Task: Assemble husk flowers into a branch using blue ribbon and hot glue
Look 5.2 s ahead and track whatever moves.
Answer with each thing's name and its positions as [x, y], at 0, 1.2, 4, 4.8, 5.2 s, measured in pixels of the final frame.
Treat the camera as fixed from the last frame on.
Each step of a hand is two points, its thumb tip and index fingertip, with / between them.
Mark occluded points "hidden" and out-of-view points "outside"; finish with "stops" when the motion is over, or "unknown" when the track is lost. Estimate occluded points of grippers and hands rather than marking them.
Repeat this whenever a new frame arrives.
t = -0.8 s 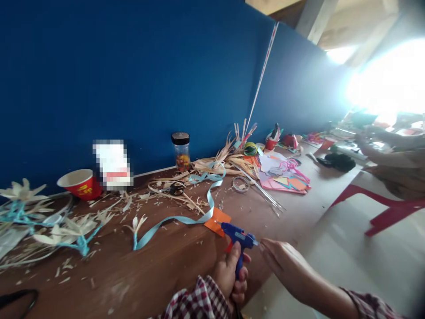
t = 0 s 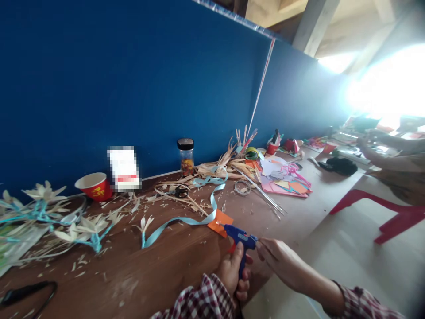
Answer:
blue hot glue gun: [241, 239] [252, 234] [238, 216] [219, 231] [227, 229]
left hand: [238, 238]/[249, 260] [249, 250]/[252, 252] [145, 229]/[140, 245] [148, 232]/[142, 247] [142, 233]/[139, 240]
right hand: [257, 243]/[264, 260] [254, 248]/[248, 242] [241, 232]/[240, 227] [222, 248]/[222, 244] [230, 246]/[230, 245]

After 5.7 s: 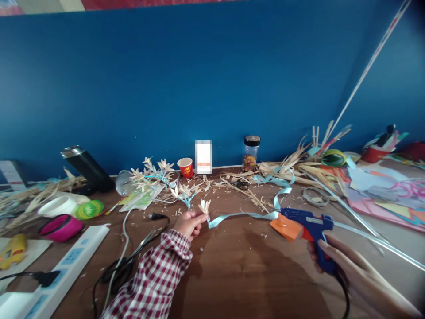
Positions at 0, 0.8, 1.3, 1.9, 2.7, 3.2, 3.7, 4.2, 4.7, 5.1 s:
blue hot glue gun: [314, 228] [296, 228] [294, 228] [295, 229] [248, 222] [236, 224] [232, 223] stops
single husk flower: [205, 209] [200, 206] [200, 206] [202, 202] [199, 203] stops
left hand: [211, 214]/[206, 216] [180, 210]/[180, 204] [195, 205]/[195, 207] [204, 201]/[200, 209] [203, 206]/[200, 205] stops
right hand: [319, 243]/[315, 247] [301, 243]/[298, 243] [299, 244]/[297, 246] [301, 245]/[298, 251] [252, 232]/[251, 236] [238, 237]/[238, 238] [235, 235]/[235, 239] stops

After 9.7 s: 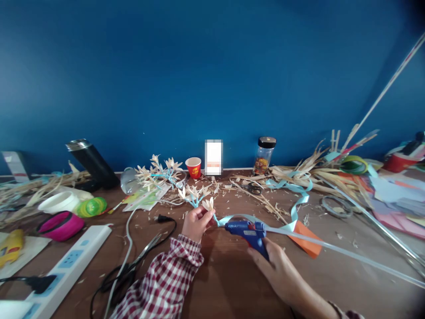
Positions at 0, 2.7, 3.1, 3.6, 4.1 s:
blue hot glue gun: [250, 232] [346, 206] [348, 205] [362, 214] [362, 214]
single husk flower: [209, 206] hidden [223, 211] [201, 212] [192, 200]
long light blue ribbon: [282, 229] hidden [282, 228] [280, 228] [256, 227]
right hand: [251, 248]/[251, 249] [357, 218]/[354, 210] [360, 218]/[358, 207] [294, 229]/[286, 221] [259, 220]/[255, 222]

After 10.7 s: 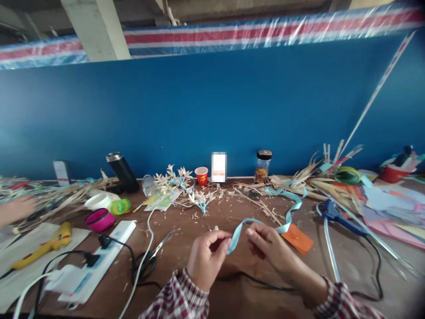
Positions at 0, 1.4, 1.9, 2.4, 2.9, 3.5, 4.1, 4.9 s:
single husk flower: hidden [216, 233] [220, 226] [219, 220] [218, 219] stops
long light blue ribbon: [260, 223] [268, 226] [268, 226] [271, 225] [274, 226] [272, 225] [257, 220] [271, 223]
left hand: [228, 240]/[231, 238] [200, 219]/[201, 214] [217, 231]/[217, 237] [225, 223]/[223, 231] [224, 223]/[224, 223] [224, 225]/[223, 224] [225, 223]/[222, 224] [222, 222]/[219, 224]
right hand: [246, 229]/[252, 244] [224, 236]/[228, 239] [223, 226]/[226, 233] [230, 222]/[227, 227] [238, 231]/[237, 234] [237, 227]/[239, 235] [259, 220]/[255, 220] [254, 194]/[254, 190]

